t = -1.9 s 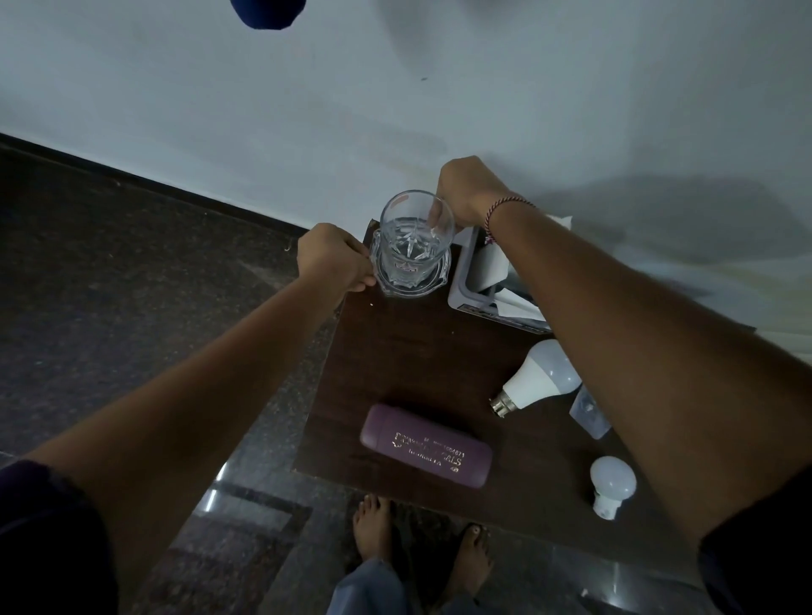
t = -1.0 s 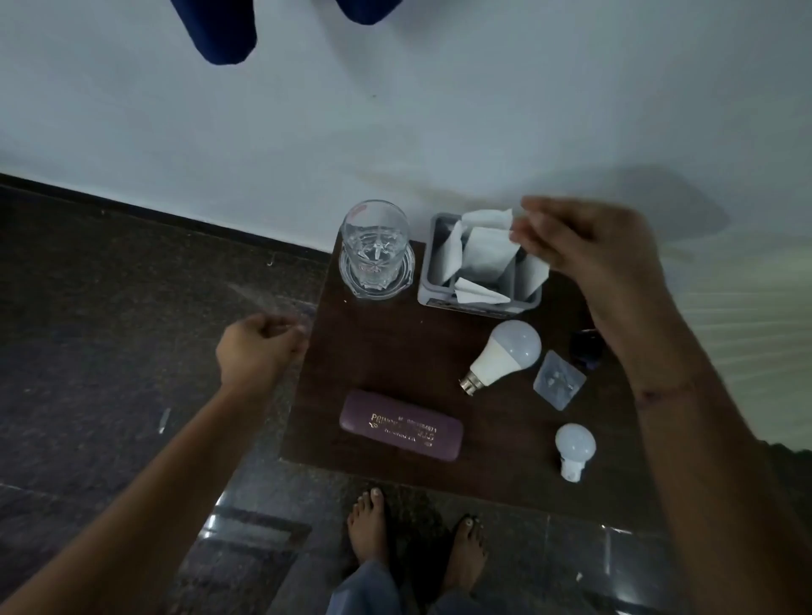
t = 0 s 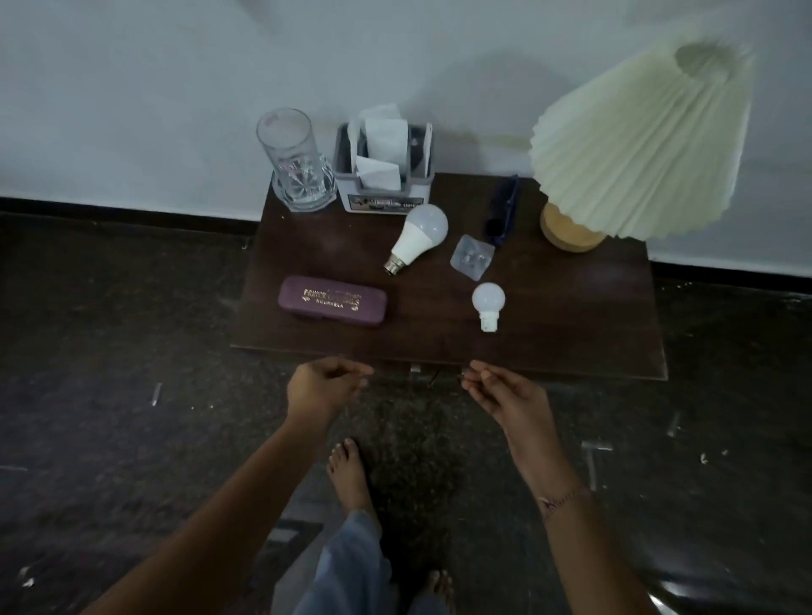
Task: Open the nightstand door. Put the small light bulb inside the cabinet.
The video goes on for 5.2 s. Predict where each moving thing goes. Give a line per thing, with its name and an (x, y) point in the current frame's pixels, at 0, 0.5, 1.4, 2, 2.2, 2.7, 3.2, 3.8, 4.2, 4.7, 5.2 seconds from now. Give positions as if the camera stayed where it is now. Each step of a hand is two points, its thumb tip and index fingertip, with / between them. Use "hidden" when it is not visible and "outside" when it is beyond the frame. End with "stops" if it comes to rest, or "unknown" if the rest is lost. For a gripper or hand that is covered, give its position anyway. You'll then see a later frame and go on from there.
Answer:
small white light bulb: (488, 304) (488, 304) (488, 304) (488, 304) (488, 304) (488, 304) (488, 304) (489, 308) (472, 382) (434, 365) (432, 335)
dark wooden nightstand door: hidden (330, 368) (318, 412) (261, 446) (265, 445) (263, 402) stops
dark wooden nightstand door: hidden (543, 385) (548, 426) (586, 477) (590, 476) (591, 458) stops
left hand: (359, 376)/(369, 371) (422, 387)/(432, 383) (370, 462)/(354, 478) (235, 534)/(223, 526) (244, 530)/(232, 524) (289, 479)/(239, 438) (450, 314)/(452, 291) (472, 319)/(479, 311) (471, 370)/(458, 377) (428, 362)/(421, 361) (424, 339)/(419, 334)
right hand: (481, 374)/(470, 364) (438, 381)/(436, 377) (488, 467)/(518, 463) (604, 581)/(623, 549) (615, 587)/(635, 555) (611, 520)/(648, 486) (515, 320)/(523, 295) (498, 320)/(502, 299) (477, 392)/(484, 364) (438, 376)/(442, 354) (441, 348)/(443, 327)

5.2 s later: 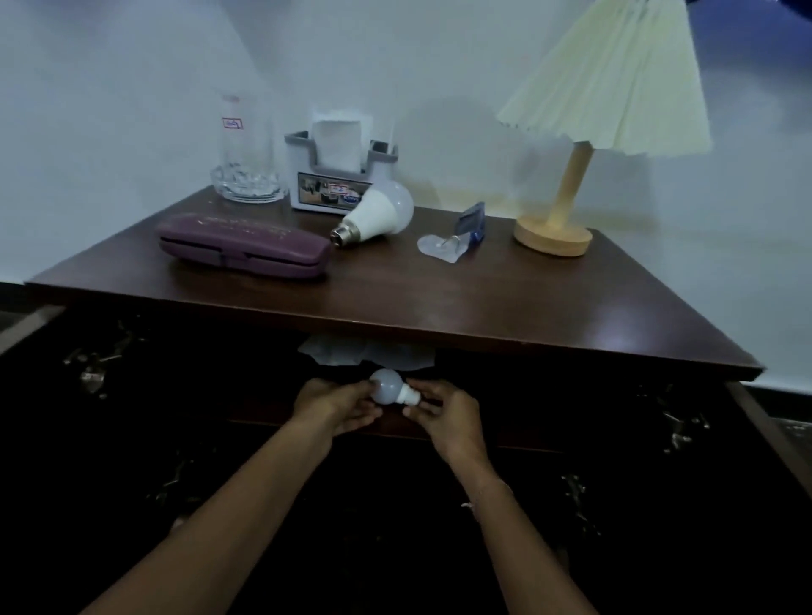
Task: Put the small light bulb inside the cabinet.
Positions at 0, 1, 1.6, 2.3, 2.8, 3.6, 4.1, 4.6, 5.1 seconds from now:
clear square adhesive hook: (444, 247) (444, 247) (444, 247) (447, 245) (448, 257) (445, 338) (316, 423) (310, 384) (311, 384)
left hand: (381, 384)/(373, 390) (394, 364)/(390, 377) (409, 359)/(423, 374) (432, 239)/(451, 234) (422, 233)/(443, 239) (379, 319)/(403, 326) (268, 416)/(286, 420) (279, 379)/(282, 389) (300, 423)/(332, 402)
right hand: (405, 412)/(408, 382) (423, 431)/(429, 393) (451, 368)/(427, 355) (459, 260)/(462, 236) (484, 258)/(475, 248) (494, 352)/(481, 331) (349, 437)/(342, 420) (326, 412)/(328, 385) (366, 396)/(357, 368)

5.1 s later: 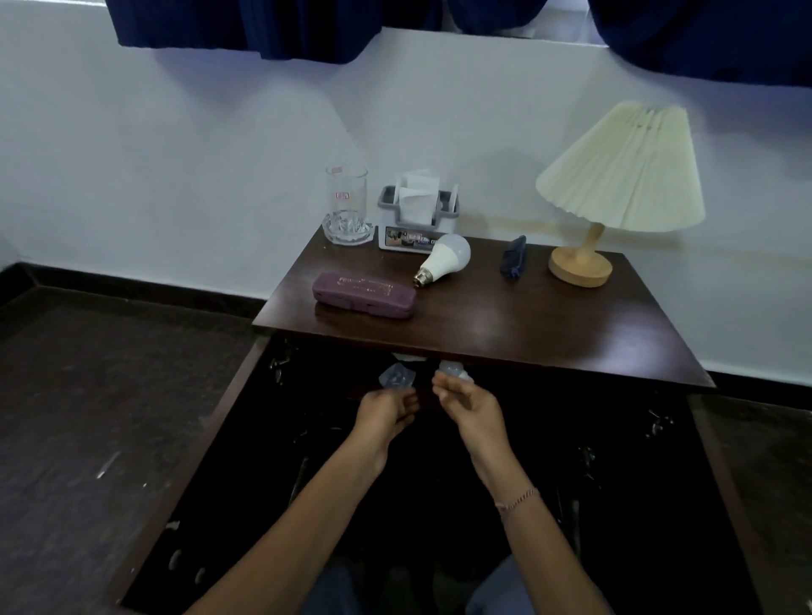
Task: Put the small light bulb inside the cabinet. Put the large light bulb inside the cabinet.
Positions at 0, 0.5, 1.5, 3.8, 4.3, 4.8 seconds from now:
large white light bulb: (444, 259) (444, 259) (465, 259) (535, 381) (546, 386) (532, 379)
left hand: (402, 408)/(417, 394) (425, 249)/(441, 256) (436, 277)/(434, 260) unknown
right hand: (440, 393)/(434, 375) (492, 277)/(485, 263) (488, 258)/(486, 244) (544, 406)/(554, 380) (539, 425)/(559, 392) (536, 438)/(562, 416)

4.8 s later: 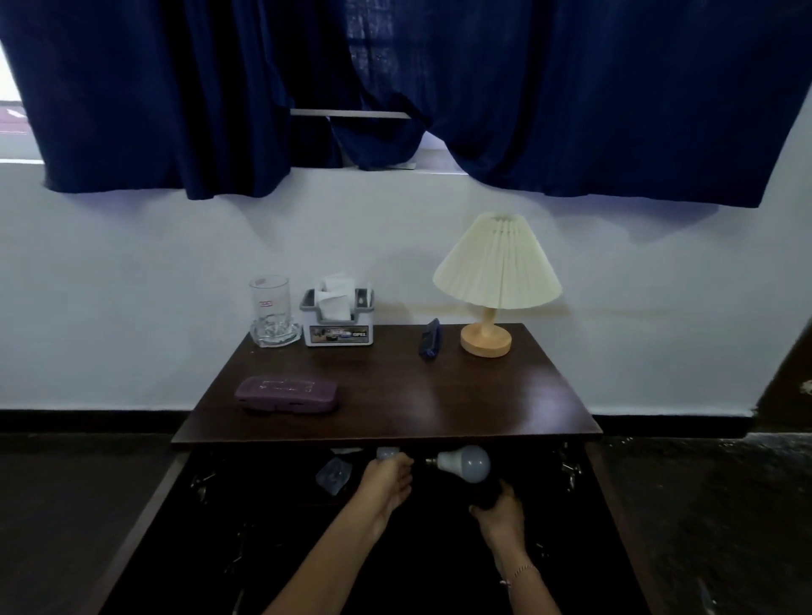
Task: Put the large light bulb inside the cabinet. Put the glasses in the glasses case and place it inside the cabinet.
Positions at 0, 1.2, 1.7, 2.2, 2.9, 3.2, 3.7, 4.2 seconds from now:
purple glasses case: (287, 394) (306, 391) (345, 394) (346, 394) (362, 390) (361, 390) (360, 388) (358, 384)
blue folded glasses: (430, 339) (430, 339) (430, 339) (430, 339) (428, 330) (425, 335) (425, 360) (430, 331)
left hand: (412, 466)/(413, 462) (284, 415)/(272, 373) (336, 411)/(326, 381) (332, 417)/(309, 367) stops
right hand: (471, 512)/(493, 484) (320, 406)/(325, 367) (351, 400)/(356, 374) (347, 373)/(358, 370) (413, 342)/(425, 328) (419, 353)/(431, 342) (427, 374)/(428, 356) (443, 363)/(445, 353)

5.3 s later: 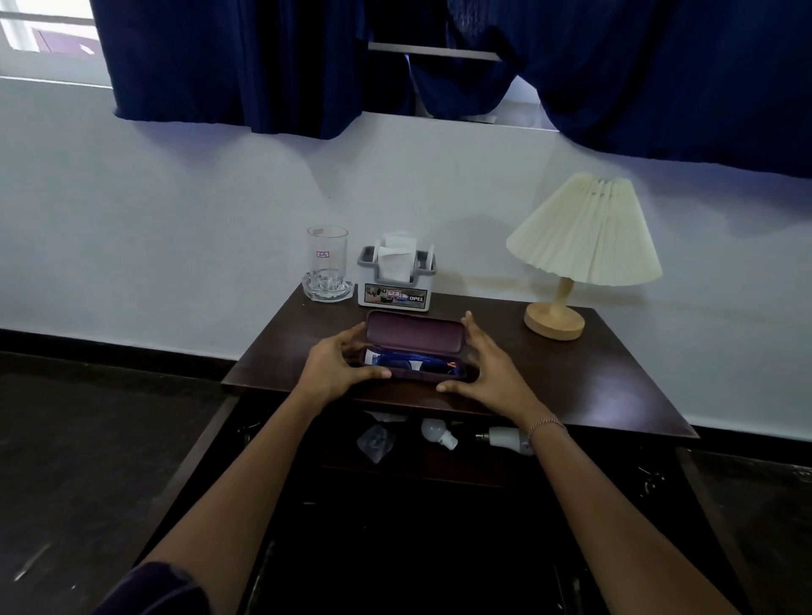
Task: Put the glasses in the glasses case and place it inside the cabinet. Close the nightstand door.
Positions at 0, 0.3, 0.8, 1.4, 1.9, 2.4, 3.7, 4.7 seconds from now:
purple glasses case: (415, 347) (418, 347) (418, 353) (428, 395) (452, 458) (461, 460) (460, 434) (460, 434)
dark wooden nightstand door: (197, 476) (197, 476) (197, 476) (197, 476) (197, 476) (197, 476) (197, 476) (258, 520)
dark wooden nightstand door: (679, 514) (679, 514) (679, 514) (679, 514) (679, 514) (679, 514) (679, 514) (635, 582)
left hand: (389, 377)/(367, 322) (389, 370)/(374, 329) (387, 357)/(382, 333) (390, 407)/(385, 376) (417, 474)/(411, 440) (429, 474)/(421, 443) (289, 474)/(300, 451) (278, 578)/(255, 614)
right hand: (436, 385)/(466, 308) (440, 380)/(463, 318) (450, 373)/(450, 341) (470, 417)/(473, 386) (491, 486)/(493, 463) (495, 485)/(491, 463) (635, 525)/(611, 467) outside

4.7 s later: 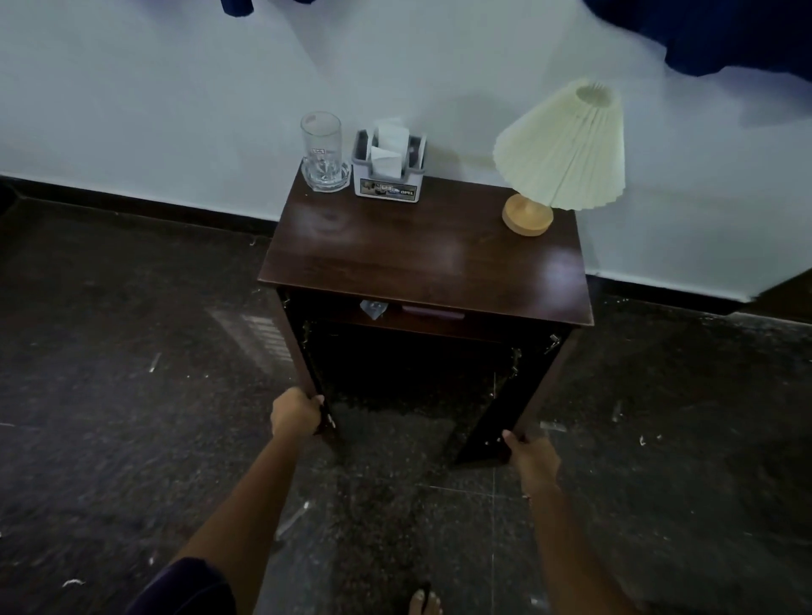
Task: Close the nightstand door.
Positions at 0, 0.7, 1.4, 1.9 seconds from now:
dark wooden nightstand door: (302, 368) (334, 337) (332, 310) (338, 298)
dark wooden nightstand door: (520, 399) (509, 356) (504, 332) (502, 319)
left hand: (318, 398)/(309, 411) (373, 352)/(370, 360) (388, 314)/(391, 326) (401, 311)/(415, 304)
right hand: (504, 432)/(511, 445) (452, 370)/(447, 385) (440, 323)/(432, 327) (435, 332)/(432, 322)

